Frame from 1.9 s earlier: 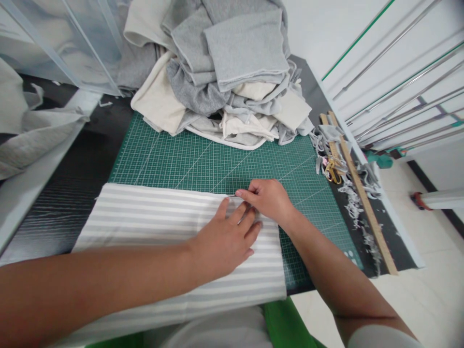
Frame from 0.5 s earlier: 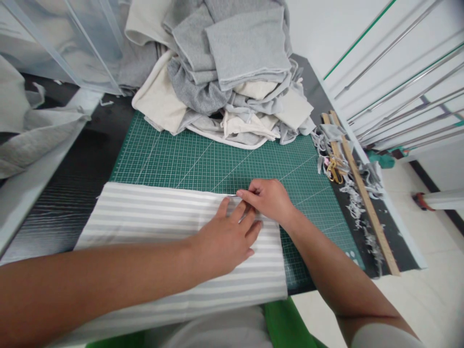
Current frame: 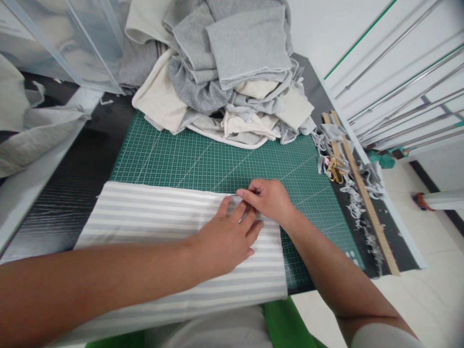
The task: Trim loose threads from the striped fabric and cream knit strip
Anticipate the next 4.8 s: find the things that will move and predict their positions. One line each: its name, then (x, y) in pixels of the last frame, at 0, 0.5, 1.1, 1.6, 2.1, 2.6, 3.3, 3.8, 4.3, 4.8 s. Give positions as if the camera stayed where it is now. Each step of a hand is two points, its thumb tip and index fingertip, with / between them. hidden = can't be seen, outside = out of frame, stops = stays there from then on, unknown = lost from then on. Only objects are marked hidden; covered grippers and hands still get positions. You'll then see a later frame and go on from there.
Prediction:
small dark thread snips: (241, 194) (239, 194) (238, 193) (236, 194) (235, 193) (235, 193) (234, 193) stops
right hand: (239, 190)/(250, 199) (235, 191)/(247, 198) (235, 189)/(247, 198) (233, 191)/(245, 198) (233, 189)/(245, 197) (233, 190)/(245, 198) (232, 189)/(244, 197) stops

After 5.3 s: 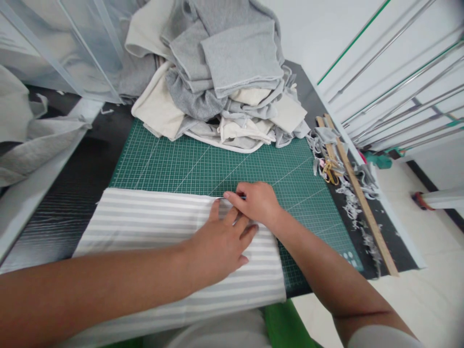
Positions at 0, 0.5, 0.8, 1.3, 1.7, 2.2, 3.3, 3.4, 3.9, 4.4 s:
left hand: (251, 258)/(258, 226) (250, 258)/(258, 226) (250, 258)/(258, 226) (250, 259)/(257, 227) (250, 259)/(258, 227) (242, 262)/(252, 229) stops

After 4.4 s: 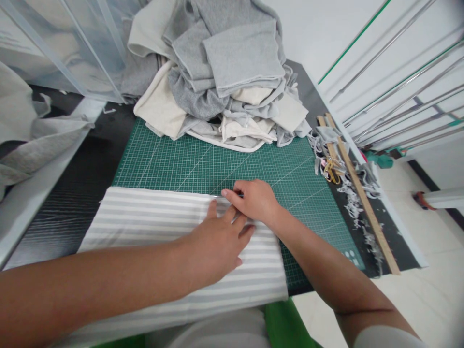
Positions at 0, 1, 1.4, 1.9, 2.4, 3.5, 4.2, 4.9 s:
left hand: (244, 259)/(255, 227) (244, 260)/(255, 227) (244, 259)/(255, 227) (244, 260)/(255, 227) (245, 259)/(255, 228) (245, 260)/(256, 227) (245, 260)/(256, 226) (228, 266)/(240, 232)

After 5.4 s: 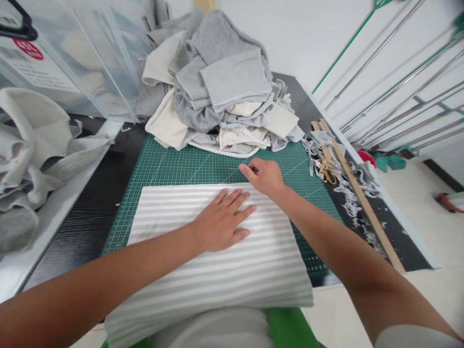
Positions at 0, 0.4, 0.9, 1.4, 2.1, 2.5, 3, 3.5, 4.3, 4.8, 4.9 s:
small dark thread snips: (243, 169) (238, 176) (238, 179) (237, 181) (234, 180) (235, 180) (233, 180) stops
right hand: (240, 166)/(249, 174) (235, 173)/(249, 184) (235, 177)/(248, 186) (235, 179)/(248, 186) (232, 178)/(246, 185) (231, 178)/(246, 185) (230, 178)/(245, 185) stops

